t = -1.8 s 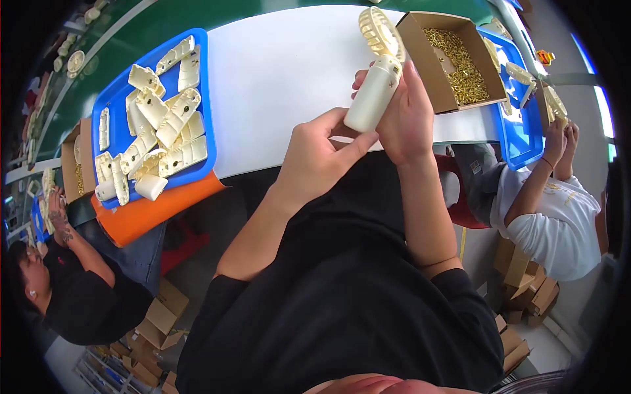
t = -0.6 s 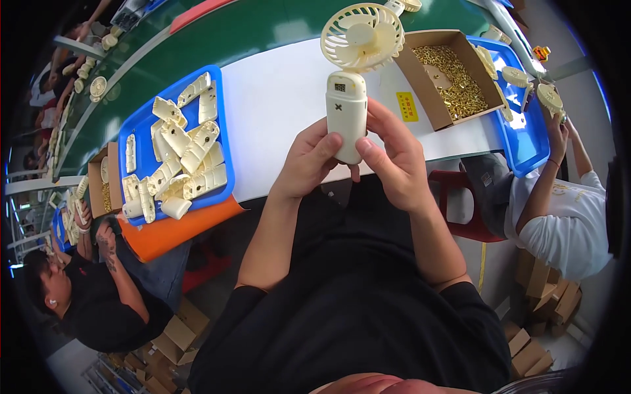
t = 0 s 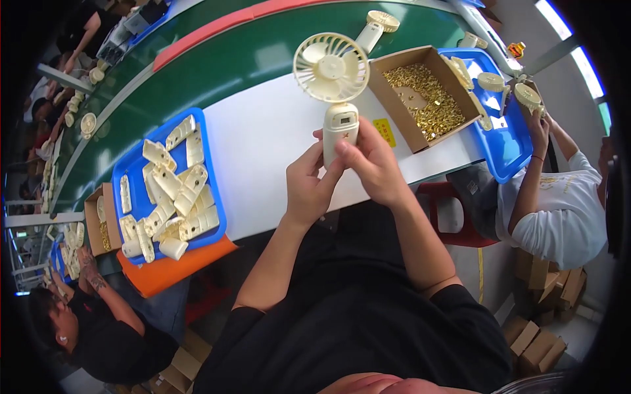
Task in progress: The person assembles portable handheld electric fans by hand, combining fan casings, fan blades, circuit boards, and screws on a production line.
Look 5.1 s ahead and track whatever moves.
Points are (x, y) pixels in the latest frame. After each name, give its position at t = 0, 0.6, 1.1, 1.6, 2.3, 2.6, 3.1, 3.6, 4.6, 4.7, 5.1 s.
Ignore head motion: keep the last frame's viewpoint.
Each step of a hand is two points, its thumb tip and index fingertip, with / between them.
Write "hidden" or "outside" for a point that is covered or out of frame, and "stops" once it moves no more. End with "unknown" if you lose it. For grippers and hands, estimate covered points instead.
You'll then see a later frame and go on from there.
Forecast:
assembled cream handheld fan: (337, 100) outside outside outside outside hidden hidden hidden hidden hidden hidden
cream fan with dangling handle: hidden hidden hidden hidden hidden hidden hidden hidden (395, 306) (404, 310) (428, 334)
left hand: (346, 156)/(344, 141) (343, 81)/(342, 79) (346, 98)/(347, 97) (349, 90)/(349, 92) (330, 76)/(333, 77) (317, 62)/(318, 61) (283, 59)/(284, 55) (284, 68)/(284, 62) (292, 74)/(293, 69) (292, 75)/(293, 70) (303, 79)/(305, 74)
right hand: (334, 139)/(331, 119) (359, 13)/(376, 8) outside (411, 14)/(415, 10) (416, 319)/(415, 324) (367, 328)/(364, 333) (413, 295)/(427, 305) (400, 296)/(405, 302) (393, 305)/(402, 309) (400, 309)/(405, 312) (428, 335)/(428, 335)

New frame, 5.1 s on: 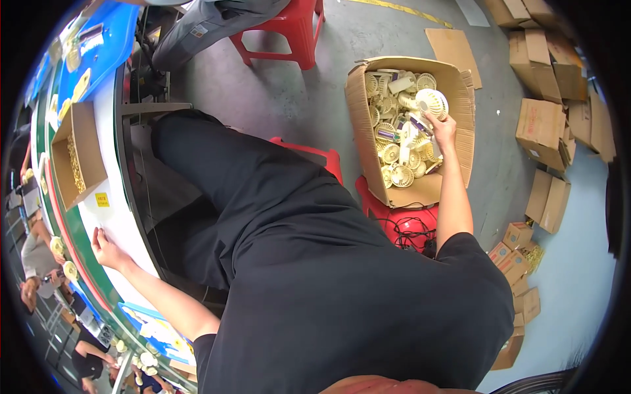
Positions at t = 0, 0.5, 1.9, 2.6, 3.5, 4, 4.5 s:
cream fan with exposed purple battery: hidden hidden (111, 268) (117, 269) (132, 302) (133, 273) (117, 280)
cream fan with loose half handle: hidden hidden (94, 327) (103, 251) (129, 271) (77, 297) (101, 295)
cream fan with dangling handle: (429, 108) (458, 98) (68, 299) (91, 224) (96, 255) stops
left hand: (98, 231)/(96, 227) (92, 241)/(90, 236) (121, 283)/(112, 269) (118, 259)/(111, 271) (130, 311)/(130, 314) (148, 277)/(134, 285) (121, 299)/(113, 272)
right hand: (426, 113)/(429, 111) (457, 107)/(458, 103) (70, 299)/(71, 284) (89, 230)/(98, 216) (137, 274)/(117, 272) (82, 304)/(75, 299) (110, 301)/(92, 299)

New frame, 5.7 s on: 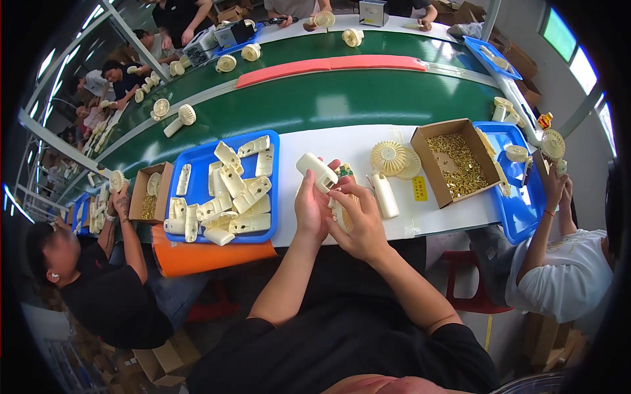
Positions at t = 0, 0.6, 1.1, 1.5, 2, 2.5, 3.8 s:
cream fan with exposed purple battery: (344, 175) (344, 175) (344, 175) (344, 175) (319, 187) (320, 191) (323, 193)
cream fan with loose half handle: (329, 187) (333, 188) (334, 162) (317, 153) (323, 158) (332, 157) (335, 146)
left hand: (306, 171)/(322, 161) (308, 171)/(322, 161) (329, 150)/(322, 150) (318, 150)/(307, 154) (328, 212)/(315, 186) (320, 209)/(315, 187) (324, 220)/(315, 198)
right hand: (331, 220)/(334, 194) (335, 217)/(339, 193) (336, 178)/(344, 165) (321, 155)/(331, 148) (336, 165)/(338, 154) (421, 226)/(421, 224) (348, 164)/(351, 133)

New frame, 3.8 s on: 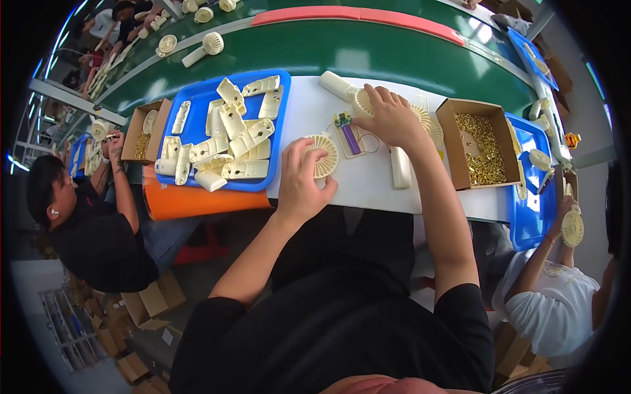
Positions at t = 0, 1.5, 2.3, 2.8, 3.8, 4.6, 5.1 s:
cream fan with exposed purple battery: (333, 146) (331, 129) (331, 130) (333, 138) (348, 123) (343, 144) (369, 128)
left hand: (328, 175)/(323, 150) (327, 138)/(342, 143) (342, 133)/(358, 135) (348, 139)/(363, 140) (331, 125)/(354, 129) (338, 140)/(348, 142) (339, 125)/(358, 139)
right hand: (365, 119)/(375, 87) (358, 248)/(345, 228) (443, 174)/(437, 165) (368, 136)/(363, 136) (365, 96)/(358, 80) (359, 122)/(346, 100) (403, 85)/(388, 81)

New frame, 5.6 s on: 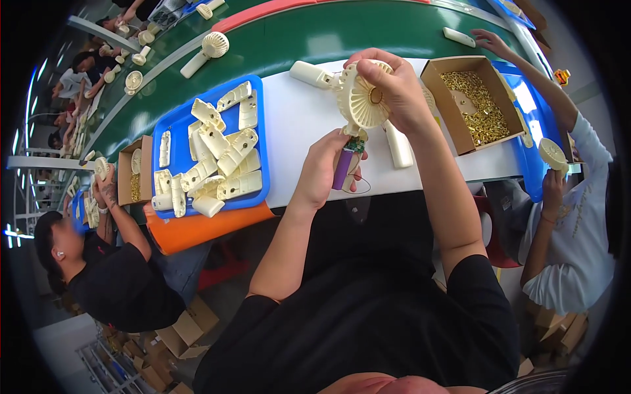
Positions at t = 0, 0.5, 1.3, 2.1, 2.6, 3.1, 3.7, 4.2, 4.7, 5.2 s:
cream fan with exposed purple battery: (356, 124) (360, 135) (362, 147) (354, 153) (342, 140) (316, 121) (311, 126) (320, 126) (326, 124) (329, 121)
left hand: (337, 132)/(363, 141) (345, 149)/(363, 152) (353, 164)/(363, 160) (352, 176)/(355, 169) (326, 156)/(352, 154) (301, 121)/(330, 123) (298, 128)/(324, 129) (304, 127)/(333, 126) (311, 126)/(340, 126) (326, 137)/(344, 132)
right hand: (359, 60)/(348, 65) (351, 81)/(355, 77) (342, 103)/(351, 94) (331, 108)/(345, 108) (339, 70)/(342, 83) (355, 165)/(351, 149) (351, 159)/(346, 152) (364, 157)/(355, 150) (365, 159)/(355, 154) (358, 150)/(353, 155)

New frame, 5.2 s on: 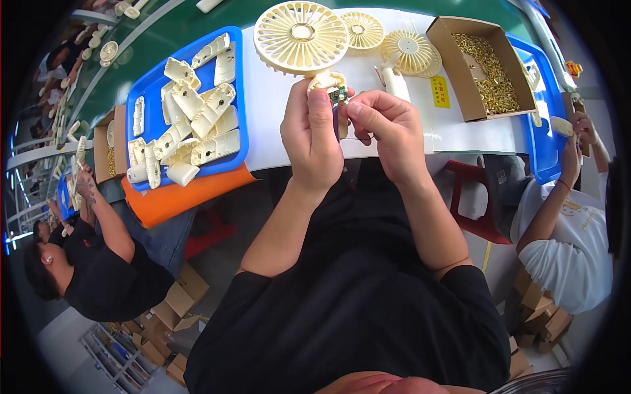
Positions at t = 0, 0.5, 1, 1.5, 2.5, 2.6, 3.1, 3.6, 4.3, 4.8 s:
cream fan with exposed purple battery: (317, 71) (320, 75) (328, 82) (321, 79) (300, 75) (301, 72) (308, 77) (309, 79) (306, 78) (304, 75)
left hand: (313, 89)/(336, 83) (315, 100)/(333, 85) (329, 107)/(336, 95) (316, 102)/(329, 84) (299, 97)/(310, 77) (307, 104)/(313, 77) (339, 141)/(321, 82) (350, 141)/(319, 85) (352, 136)/(320, 83) (337, 121)/(317, 79)
right hand: (353, 105)/(346, 112) (352, 109)/(346, 115) (351, 108)/(349, 120) (352, 107)/(341, 114) (358, 107)/(362, 101) (349, 112)/(356, 102) (345, 105)/(343, 109) (346, 109)/(345, 108) (340, 106)/(339, 106) (340, 98)/(339, 106)

